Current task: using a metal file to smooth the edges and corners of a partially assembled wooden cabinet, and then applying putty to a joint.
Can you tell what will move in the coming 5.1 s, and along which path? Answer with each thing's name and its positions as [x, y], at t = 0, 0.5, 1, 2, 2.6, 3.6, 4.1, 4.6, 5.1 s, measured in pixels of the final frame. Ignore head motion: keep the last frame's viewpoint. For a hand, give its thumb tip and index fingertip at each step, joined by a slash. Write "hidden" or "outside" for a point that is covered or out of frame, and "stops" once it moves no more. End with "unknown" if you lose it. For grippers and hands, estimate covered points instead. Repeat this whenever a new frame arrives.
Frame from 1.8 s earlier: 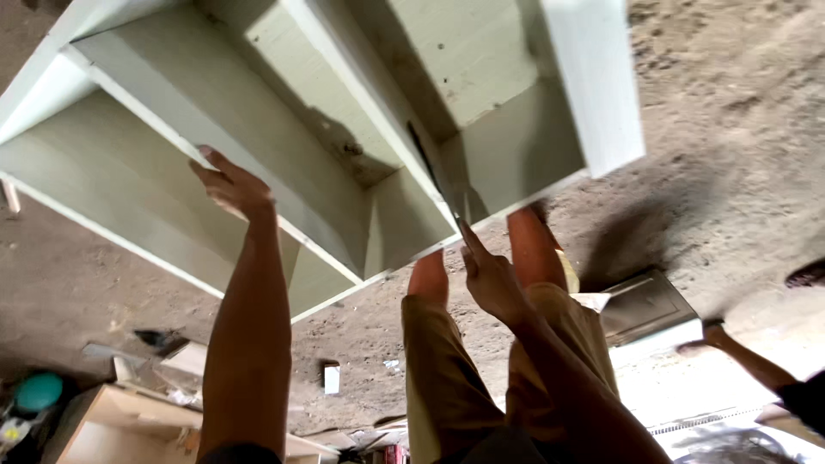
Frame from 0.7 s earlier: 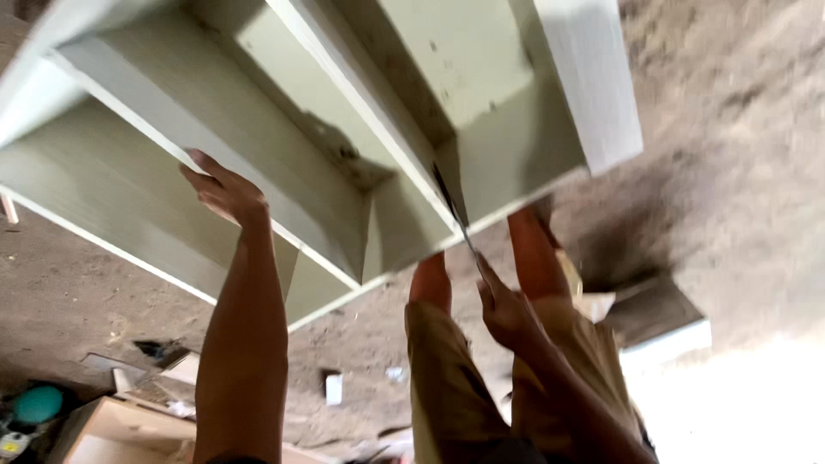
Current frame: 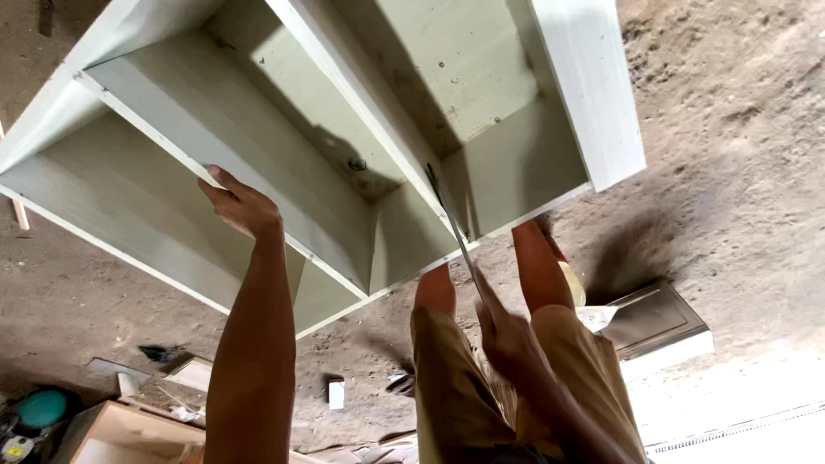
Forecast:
flat metal file with black and yellow handle: [462, 245] [475, 267] [408, 182] [467, 270] [602, 365] [556, 117] [608, 153] [614, 205] [626, 212]
left hand: [211, 173]/[193, 174] [210, 169]/[195, 171] [212, 168]/[200, 174] [215, 171]/[199, 177] [446, 262]/[452, 267] [479, 284]/[448, 273] [496, 327]/[488, 320] [477, 334]/[474, 325] [477, 338]/[472, 329]
right hand: [476, 299]/[469, 262] [493, 323]/[488, 285] [438, 264]/[431, 214] [486, 321]/[484, 282] [616, 430]/[621, 386] [610, 173]/[567, 118] [651, 239]/[633, 196] [651, 261]/[631, 219] [659, 260]/[627, 220]

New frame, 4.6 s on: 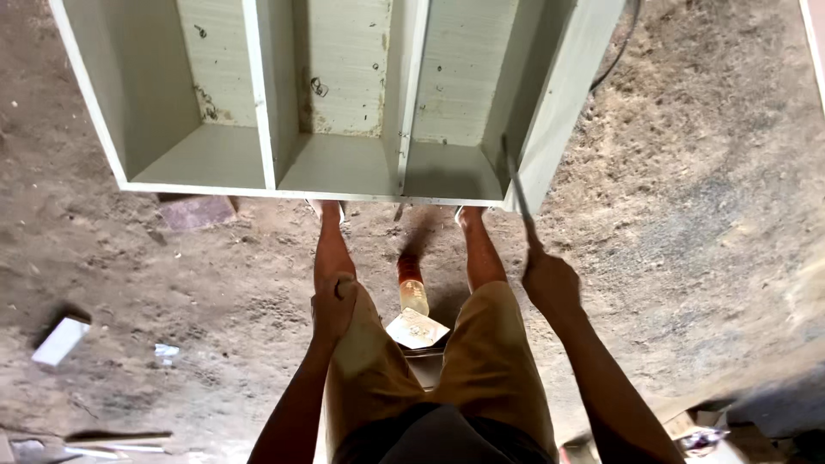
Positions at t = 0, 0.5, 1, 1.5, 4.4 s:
flat metal file with black and yellow handle: [525, 210] [531, 216] [619, 308] [648, 267] outside
left hand: [354, 284]/[350, 279] [354, 285]/[346, 282] [500, 239]/[500, 211] [530, 169]/[533, 163] outside
right hand: [529, 257]/[527, 227] [535, 258]/[527, 225] [619, 357]/[618, 325] [648, 301]/[640, 281] outside

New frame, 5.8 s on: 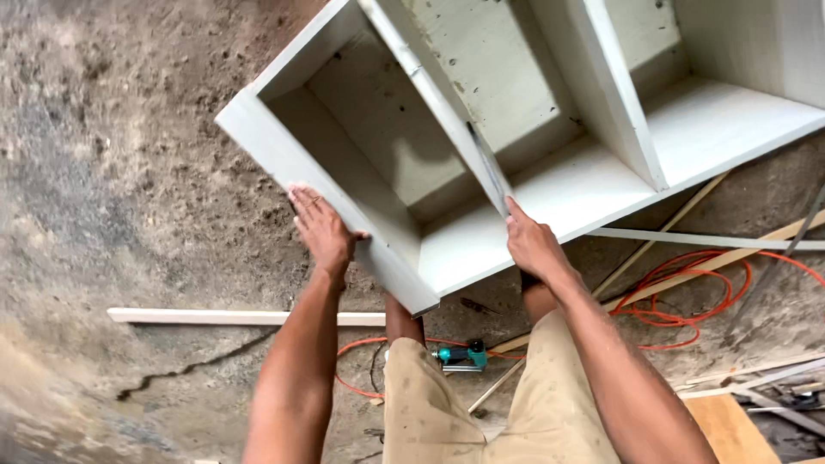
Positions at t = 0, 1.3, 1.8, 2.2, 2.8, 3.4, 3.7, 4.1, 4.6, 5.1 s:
flat metal file with black and yellow handle: [499, 187] [543, 235] [550, 271] [547, 260] [490, 220] [509, 230] [516, 245] [522, 266] [537, 255] [530, 261]
left hand: [368, 240]/[306, 188] [367, 240]/[307, 186] [370, 246]/[307, 195] [368, 237]/[305, 185] [409, 144]/[448, 152] [420, 154]/[472, 159] [423, 178]/[472, 179] [433, 200]/[478, 193] [460, 177]/[498, 189] [474, 168]/[499, 196]
right hand: [511, 230]/[501, 202] [557, 287]/[544, 259] [566, 334]/[554, 301] [558, 313]/[548, 276] [512, 274]/[501, 242] [532, 282]/[520, 256] [539, 300]/[527, 270] [545, 312]/[536, 280] [554, 298]/[539, 272] [547, 304]/[534, 278]

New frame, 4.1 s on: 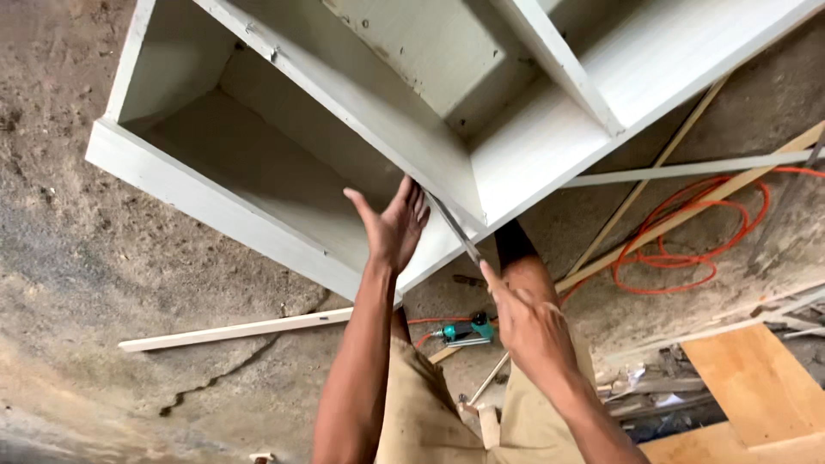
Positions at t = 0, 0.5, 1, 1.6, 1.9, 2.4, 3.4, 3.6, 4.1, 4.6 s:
flat metal file with black and yellow handle: [472, 250] [491, 232] [481, 241] [459, 252] [475, 252] [576, 261] [583, 104] [598, 79] [614, 132] [649, 67]
left hand: [347, 197]/[412, 172] [375, 163]/[438, 161] [387, 149]/[441, 168] [431, 226]/[440, 226] [434, 226]/[442, 219] [365, 150]/[336, 130] [302, 59]/[283, 58] stops
right hand: [503, 299]/[490, 263] [515, 279]/[496, 251] [505, 289]/[489, 260] [501, 276]/[477, 267] [519, 283]/[501, 272] [668, 344]/[611, 284] [650, 155]/[620, 119] [675, 126]/[641, 97] [674, 167]/[647, 151] [709, 142]/[679, 104]

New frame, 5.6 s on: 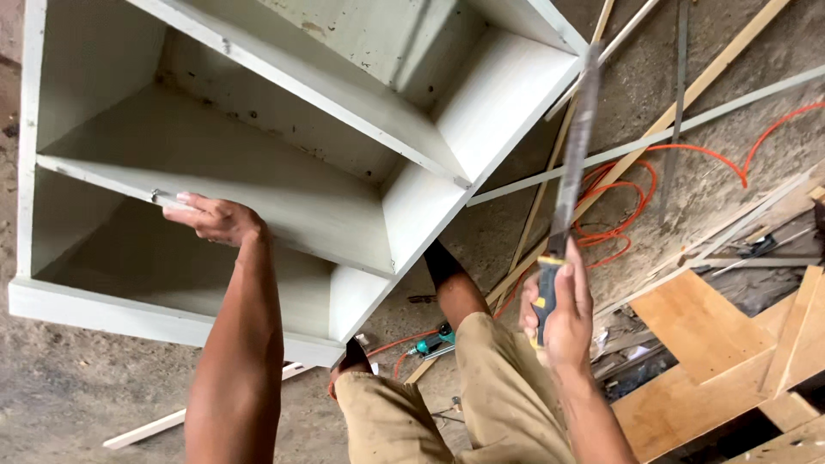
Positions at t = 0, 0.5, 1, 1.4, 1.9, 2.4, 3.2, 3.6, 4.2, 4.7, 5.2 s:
flat metal file with black and yellow handle: [567, 196] [456, 233] [393, 326] [358, 373] [367, 409] [354, 361] [304, 347] [344, 348] [342, 348] [324, 349] [326, 342]
left hand: [180, 198]/[159, 204] [174, 196]/[159, 198] [183, 192]/[164, 196] [208, 269]/[164, 234] [288, 379]/[296, 365] [334, 376]/[324, 370] [234, 356]/[174, 338] [235, 346]/[178, 331] [223, 352]/[179, 335] stops
right hand: [569, 268]/[560, 232] [470, 236]/[463, 221] [395, 352]/[394, 334] [358, 397]/[360, 375] [352, 458]/[354, 433] [364, 395]/[363, 403] [332, 376]/[335, 378] [359, 390]/[355, 384] [359, 384]/[359, 379] [345, 382]/[349, 384] [347, 379]/[349, 382]

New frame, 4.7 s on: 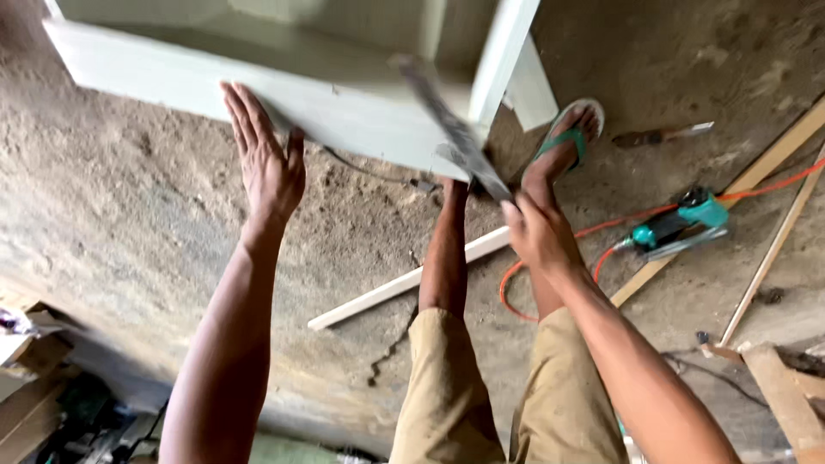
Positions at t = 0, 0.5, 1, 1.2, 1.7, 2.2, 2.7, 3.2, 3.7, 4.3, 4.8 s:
flat metal file with black and yellow handle: [468, 150] [472, 143] [496, 152] [450, 149] [421, 199] [531, 177] [534, 167] [502, 142] [476, 125] [481, 107] [463, 109]
left hand: [296, 125]/[237, 88] [297, 127]/[235, 88] [299, 129]/[230, 93] [300, 125]/[235, 87] [277, 129]/[241, 89] [457, 212]/[442, 168] [466, 210]/[440, 170] [440, 198]/[409, 155] [414, 166]/[380, 122] [410, 147]/[382, 95] [400, 125]/[372, 76]
right hand: [509, 206]/[517, 214] [513, 204]/[520, 217] [531, 213]/[538, 215] [501, 197]/[514, 204] [473, 240]/[483, 240] [572, 194]/[609, 185] [585, 180]/[619, 157] [554, 152]/[575, 118] [527, 145]/[565, 123] [536, 135]/[572, 115] [520, 149]/[551, 135]

